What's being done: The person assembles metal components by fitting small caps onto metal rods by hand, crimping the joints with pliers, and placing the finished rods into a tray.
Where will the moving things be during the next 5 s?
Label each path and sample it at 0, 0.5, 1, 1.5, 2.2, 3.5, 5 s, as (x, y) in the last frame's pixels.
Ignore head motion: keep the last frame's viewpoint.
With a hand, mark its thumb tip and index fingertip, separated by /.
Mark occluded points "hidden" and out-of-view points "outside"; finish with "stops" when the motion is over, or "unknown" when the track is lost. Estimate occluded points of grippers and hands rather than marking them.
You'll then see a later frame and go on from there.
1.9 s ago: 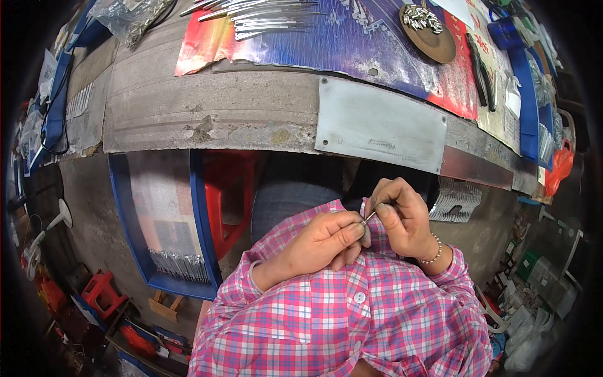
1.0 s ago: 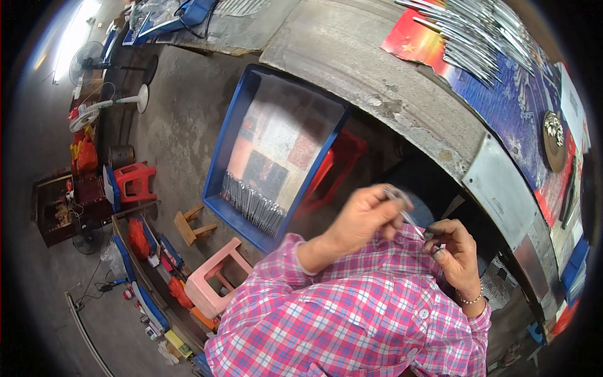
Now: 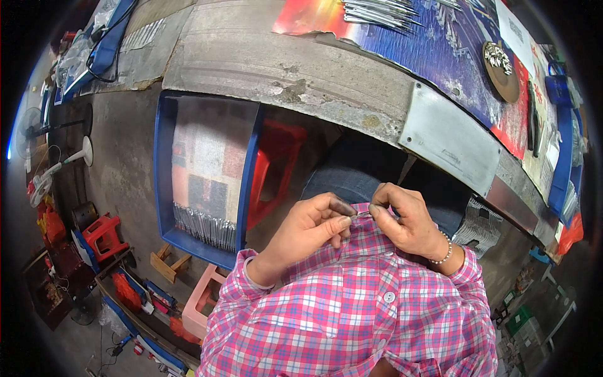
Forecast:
black-handled pliers: (533, 115) (533, 115) (534, 110) (537, 188) (443, 217) (437, 224) (530, 109)
thin silver metal rod: (352, 218) (364, 214) (398, 213) (431, 199) (427, 205) (426, 216) (416, 201)
left hand: (345, 219)/(350, 216) (358, 215)/(361, 214) (392, 209)/(396, 215) (430, 197)/(429, 202) (425, 208)/(428, 210) (427, 213)/(426, 237) (415, 207)/(422, 211)
right hand: (375, 210)/(379, 208) (387, 209)/(389, 204) (528, 118)/(541, 120) (544, 206)/(519, 209) (432, 259)/(428, 243) (427, 254)/(430, 242) (521, 116)/(531, 127)

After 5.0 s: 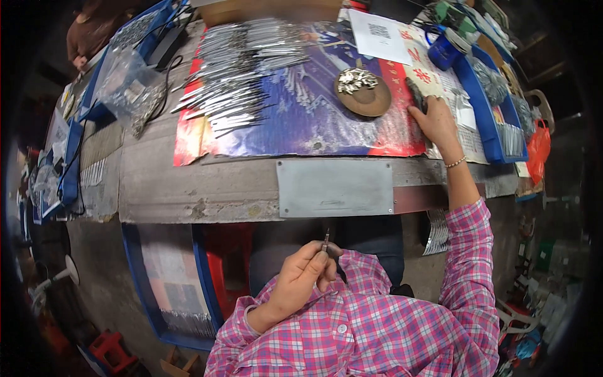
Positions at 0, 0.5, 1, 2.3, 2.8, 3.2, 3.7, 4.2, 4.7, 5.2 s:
thin silver metal rod: (324, 247) (340, 249) (332, 252) (321, 262) (182, 302) (188, 321) hidden hidden hidden hidden
left hand: (322, 252)/(336, 252) (334, 251)/(347, 262) (332, 255)/(336, 265) (319, 265)/(326, 267) (185, 303)/(182, 301) (192, 320)/(186, 320) (211, 263)/(207, 254) (284, 72)/(284, 62) (284, 62)/(286, 57) (292, 56)/(294, 51)
right hand: (413, 108)/(429, 109) (347, 237)/(342, 235) (346, 235)/(340, 235) (334, 242)/(336, 242) (300, 259)/(301, 249) (305, 274)/(303, 264) (354, 226)/(354, 220) (402, 204)/(409, 197) stops

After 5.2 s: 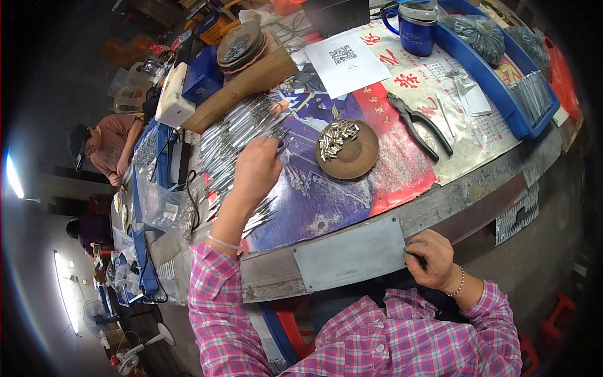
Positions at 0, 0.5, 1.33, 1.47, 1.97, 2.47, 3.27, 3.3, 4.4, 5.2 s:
thin silver metal rod: (280, 149) (310, 256) (332, 299) (332, 299) (338, 301) (360, 297) (356, 303) (355, 302) (353, 300) (338, 300)
small silver metal cap: hidden hidden hidden (355, 126) (362, 195) (362, 273) (358, 291) (358, 291) (354, 296) (348, 296)
left hand: (276, 156)/(276, 149) (306, 257)/(312, 246) (329, 307)/(335, 298) (329, 305)/(336, 297) (333, 305)/(342, 299) (353, 300)/(365, 296) (349, 303)/(357, 300) (349, 303)/(357, 301) (360, 306)/(365, 304) (344, 305)/(343, 298)
right hand: (407, 255)/(411, 250) (410, 246)/(412, 242) (366, 133)/(364, 125) (366, 132)/(363, 124) (364, 198)/(361, 185) (369, 270)/(361, 266) (359, 296)/(353, 291) (359, 297)/(353, 292) (355, 299)/(359, 299) (362, 310)/(351, 293)

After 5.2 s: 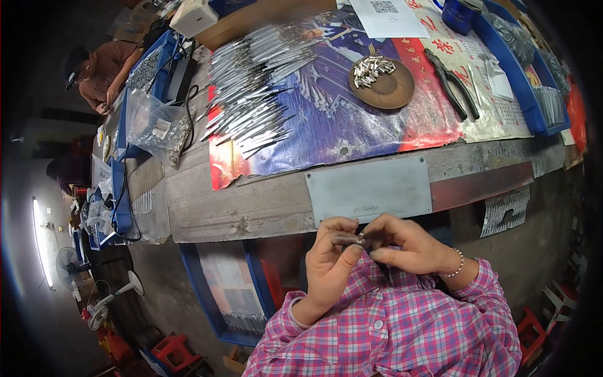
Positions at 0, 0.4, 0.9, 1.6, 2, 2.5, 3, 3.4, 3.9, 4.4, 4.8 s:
thin silver metal rod: (351, 240) (371, 242) (363, 252) (362, 257) (360, 270) (369, 255) (366, 248) (363, 261) (362, 269) (364, 258) (364, 249)
left hand: (359, 247)/(359, 238) (378, 245)/(371, 229) (356, 247)/(367, 247) (362, 249)/(366, 245) (346, 257)/(357, 264) (367, 238)/(368, 245) (369, 247)/(364, 243) (354, 245)/(362, 254) (347, 248)/(351, 259) (361, 248)/(363, 247) (365, 238)/(366, 236)
right hand: (376, 257)/(365, 235) (369, 252)/(354, 230) (362, 279)/(363, 287) (358, 280)/(361, 286) (363, 285)/(369, 298) (364, 268)/(365, 271) (360, 259)/(360, 248) (361, 280)/(367, 290) (360, 285)/(376, 296) (357, 273)/(359, 275) (357, 262)/(358, 269)

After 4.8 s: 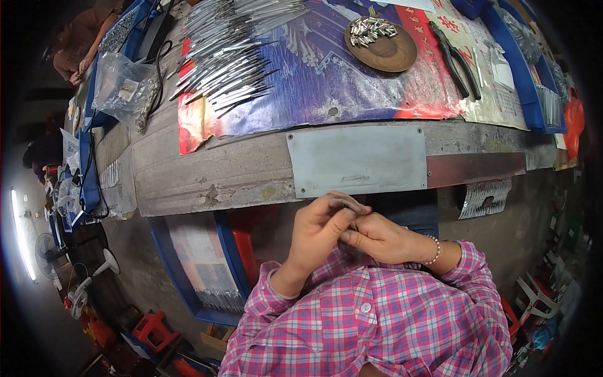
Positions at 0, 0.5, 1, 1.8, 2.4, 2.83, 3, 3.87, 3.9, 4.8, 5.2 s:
thin silver metal rod: (352, 225) (347, 246) (348, 229) (351, 230) (348, 221) (361, 244) (362, 253) (362, 258) (362, 258) (349, 226) (356, 235)
left hand: (354, 213)/(355, 211) (325, 225)/(338, 237) (353, 228)/(350, 222) (360, 230)/(352, 222) (348, 215)/(359, 227) (352, 237)/(369, 255) (352, 246)/(367, 267) (350, 253)/(364, 274) (350, 253)/(364, 273) (354, 226)/(355, 227) (353, 237)/(363, 254)
right hand: (344, 240)/(343, 247) (344, 261)/(355, 274) (345, 238)/(349, 234) (346, 237)/(347, 231) (341, 237)/(348, 254) (366, 231)/(360, 227) (367, 238)/(363, 234) (370, 266)/(366, 249) (369, 265)/(366, 248) (353, 223)/(362, 224) (373, 214)/(363, 209)

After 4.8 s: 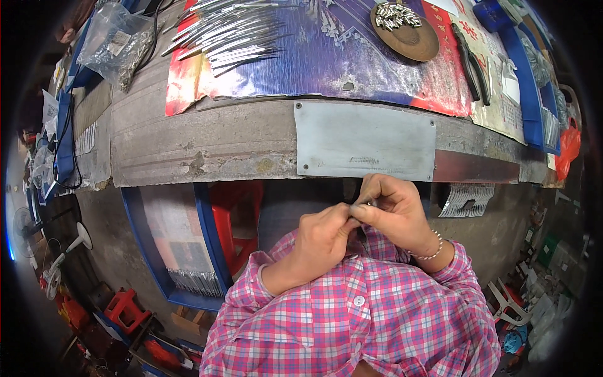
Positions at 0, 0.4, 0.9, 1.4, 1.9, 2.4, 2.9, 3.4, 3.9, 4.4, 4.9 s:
black-handled pliers: (470, 61) (470, 61) (470, 61) (470, 61) (470, 61) (470, 61) (467, 57) (415, 197) (398, 218) (399, 220) (388, 209)
thin silver metal rod: (351, 212) (359, 222) (361, 227) (362, 228) (361, 232) (361, 224) (353, 202) (370, 196) (376, 213) (375, 218) (365, 198)
left hand: (355, 212)/(354, 214) (356, 224)/(364, 243) (360, 231)/(362, 251) (362, 232)/(363, 251) (359, 235)/(364, 251) (360, 229)/(367, 243) (353, 211)/(367, 204) (366, 202)/(378, 209) (373, 221)/(381, 224) (373, 222)/(377, 239) (364, 206)/(356, 206)
right hand: (356, 209)/(365, 211) (381, 201)/(370, 195) (393, 188)/(388, 187) (384, 200)/(377, 201) (375, 215)/(376, 208) (391, 201)/(393, 185) (468, 71)/(479, 69) (419, 238)/(408, 229) (399, 255)/(390, 241) (396, 250)/(401, 232) (385, 237)/(389, 221)

